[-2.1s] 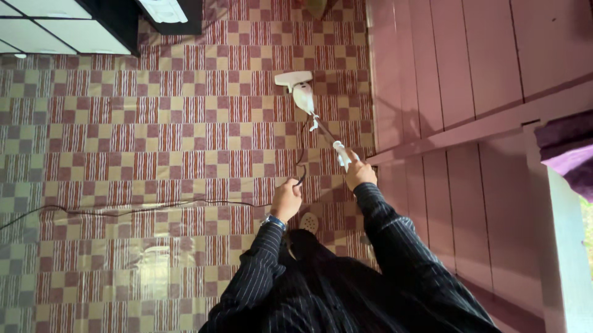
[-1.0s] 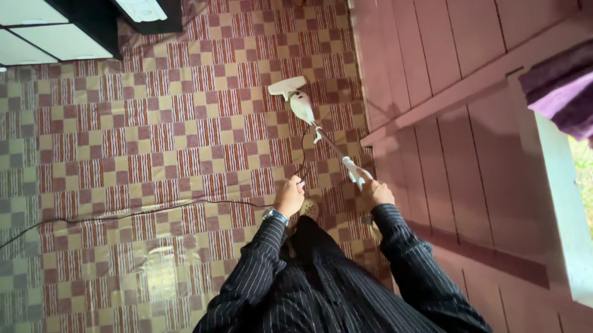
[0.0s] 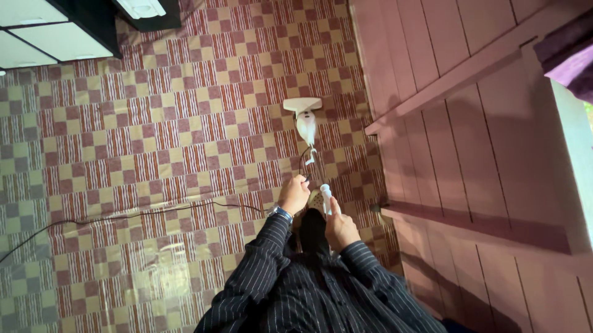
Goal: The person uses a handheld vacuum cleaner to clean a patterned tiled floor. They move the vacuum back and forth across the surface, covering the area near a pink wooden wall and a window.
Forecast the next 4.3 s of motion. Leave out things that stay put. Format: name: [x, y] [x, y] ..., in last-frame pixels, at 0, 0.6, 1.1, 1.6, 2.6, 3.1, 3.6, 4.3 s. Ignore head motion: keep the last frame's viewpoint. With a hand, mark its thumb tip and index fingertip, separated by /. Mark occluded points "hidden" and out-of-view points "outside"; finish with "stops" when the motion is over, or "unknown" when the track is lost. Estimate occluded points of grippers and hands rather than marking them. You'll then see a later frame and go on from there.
white stick vacuum cleaner: [307, 129] [309, 74] [311, 54] [317, 66] [323, 92] [323, 140] [326, 176] [335, 214]
black power cord: [222, 204] [232, 188] [243, 173] [248, 174] [252, 196] [233, 239] [235, 256] [250, 271]
left hand: [306, 182]/[305, 183] [308, 157]/[310, 160] [312, 146]/[313, 148] [316, 143]/[319, 145] [326, 173]/[323, 175] [319, 217]/[315, 217] [317, 246]/[315, 246] [338, 259]/[334, 257]
right hand: [329, 217]/[335, 197] [346, 154]/[348, 136] [353, 125]/[353, 109] [358, 141]/[357, 122] [372, 172]/[369, 156] [367, 228]/[367, 209] [375, 272]/[373, 252] [379, 317]/[379, 292]

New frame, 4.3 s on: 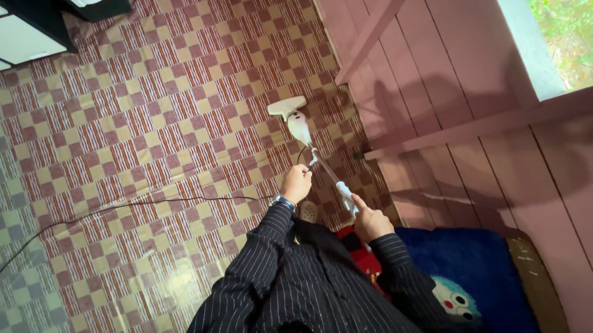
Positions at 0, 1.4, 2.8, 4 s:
white stick vacuum cleaner: [299, 129] [286, 112] [322, 104] [332, 107]
black power cord: [227, 198] [208, 196] [259, 177] [270, 176]
left hand: [311, 173]/[308, 173] [294, 171]/[291, 172] [338, 151]/[336, 153] [341, 147]/[338, 147]
right hand: [358, 215]/[355, 194] [317, 192]/[319, 174] [392, 184]/[386, 164] [404, 178]/[401, 160]

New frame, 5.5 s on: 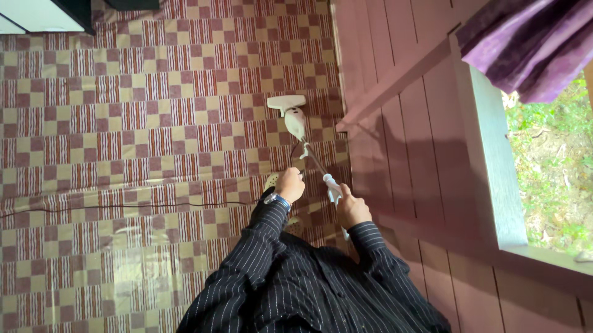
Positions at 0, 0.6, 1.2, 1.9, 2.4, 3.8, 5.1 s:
white stick vacuum cleaner: [296, 124] [284, 68] [278, 33] [279, 25] [293, 61] [299, 99] [294, 27]
black power cord: [221, 203] [208, 164] [199, 141] [198, 138] [208, 157] [219, 177] [207, 138]
left hand: [300, 177]/[299, 179] [286, 135]/[285, 136] [277, 114]/[277, 115] [277, 114]/[277, 115] [289, 129]/[288, 130] [302, 151]/[300, 151] [283, 115]/[285, 118]
right hand: [340, 200]/[344, 183] [325, 140]/[329, 127] [318, 100]/[321, 91] [333, 84]/[332, 74] [355, 132]/[357, 121] [324, 178]/[330, 165] [325, 93]/[331, 85]

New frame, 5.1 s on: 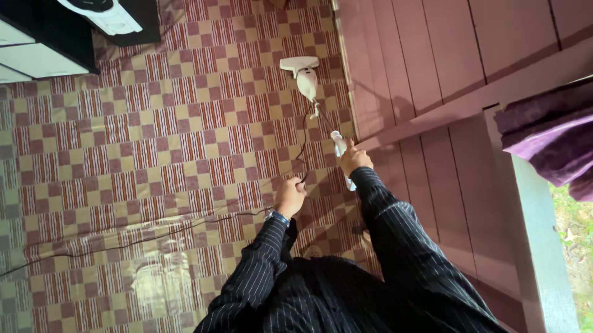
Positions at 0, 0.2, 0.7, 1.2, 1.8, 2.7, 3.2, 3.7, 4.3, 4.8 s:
white stick vacuum cleaner: [307, 85] [308, 83] [312, 92] [317, 103] [327, 167] [341, 237] [336, 266] [328, 300] [319, 274] [326, 222]
black power cord: [225, 217] [226, 215] [230, 214] [234, 225] [247, 263] [252, 297] [240, 309] outside [216, 331] [221, 307]
left hand: [302, 184]/[303, 186] [304, 182]/[304, 185] [307, 180]/[308, 181] [312, 192]/[312, 196] [327, 232]/[325, 231] [328, 268]/[328, 265] [326, 290]/[325, 288] [316, 315]/[315, 312] [307, 313]/[306, 309] [310, 280]/[308, 278]
right hand: [344, 152]/[348, 142] [348, 151]/[351, 142] [358, 164]/[359, 150] [367, 178]/[367, 164] [377, 253]/[379, 236] outside/[392, 312] outside outside outside [353, 307]/[359, 289]

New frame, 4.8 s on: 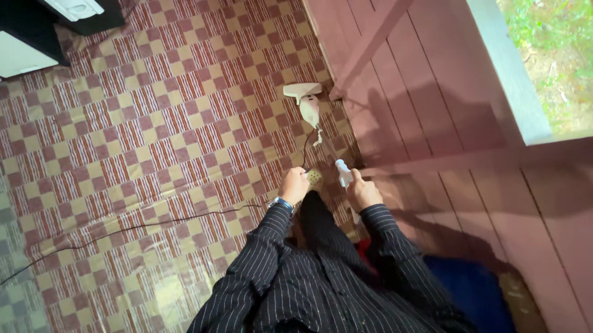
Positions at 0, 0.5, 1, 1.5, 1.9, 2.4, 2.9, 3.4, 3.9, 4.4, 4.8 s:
white stick vacuum cleaner: [310, 111] [310, 52] [305, 10] outside [310, 7] [318, 28] [324, 49] [315, 29] [312, 7] outside [319, 9]
black power cord: [226, 212] [239, 165] [247, 134] [251, 121] [254, 115] [249, 123] [241, 126] [237, 124] [240, 121] [251, 125] [251, 126]
left hand: [306, 173]/[305, 174] [313, 130]/[312, 132] [312, 95]/[313, 98] [316, 88]/[317, 89] [322, 84]/[321, 86] [321, 94]/[321, 94] [317, 96]/[316, 99] [312, 94]/[310, 98] [309, 88]/[309, 90] [318, 93]/[318, 98] [319, 94]/[319, 99]
right hand: [350, 184]/[354, 170] [365, 121]/[366, 109] [359, 70]/[359, 59] [360, 56]/[359, 45] [375, 60]/[374, 51] [380, 89]/[378, 80] [382, 116]/[383, 101] [355, 95]/[356, 84] [357, 59]/[355, 49] [368, 38]/[364, 28] [379, 61]/[372, 53]

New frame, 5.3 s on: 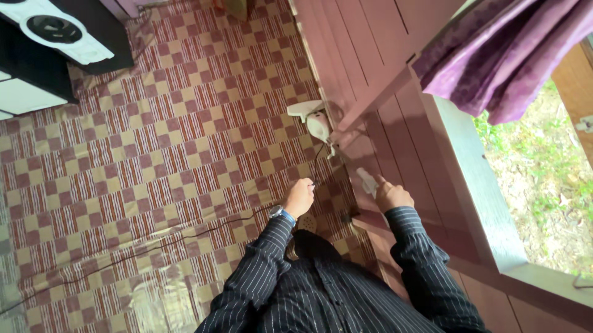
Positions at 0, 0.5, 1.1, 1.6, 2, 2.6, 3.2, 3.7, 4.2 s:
white stick vacuum cleaner: [318, 127] [320, 149] [321, 133] [312, 96] [308, 84] [291, 134] [266, 198] [238, 249] [213, 234]
black power cord: [230, 221] [232, 231] [239, 223] [239, 208] [238, 209] [166, 230] [248, 228] [206, 288] [166, 266]
left hand: [312, 185]/[312, 187] [316, 193]/[316, 193] [321, 188]/[320, 189] [309, 176]/[311, 176] [311, 180]/[307, 182] [275, 198]/[271, 199] [248, 253]/[246, 251] [204, 285]/[205, 282] [176, 258]/[177, 254]
right hand: [381, 186]/[376, 176] [375, 213]/[372, 197] [371, 208]/[377, 196] [366, 160]/[370, 147] [357, 143]/[359, 138] [321, 229]/[329, 214] [280, 309]/[294, 294] outside [154, 298]/[177, 291]

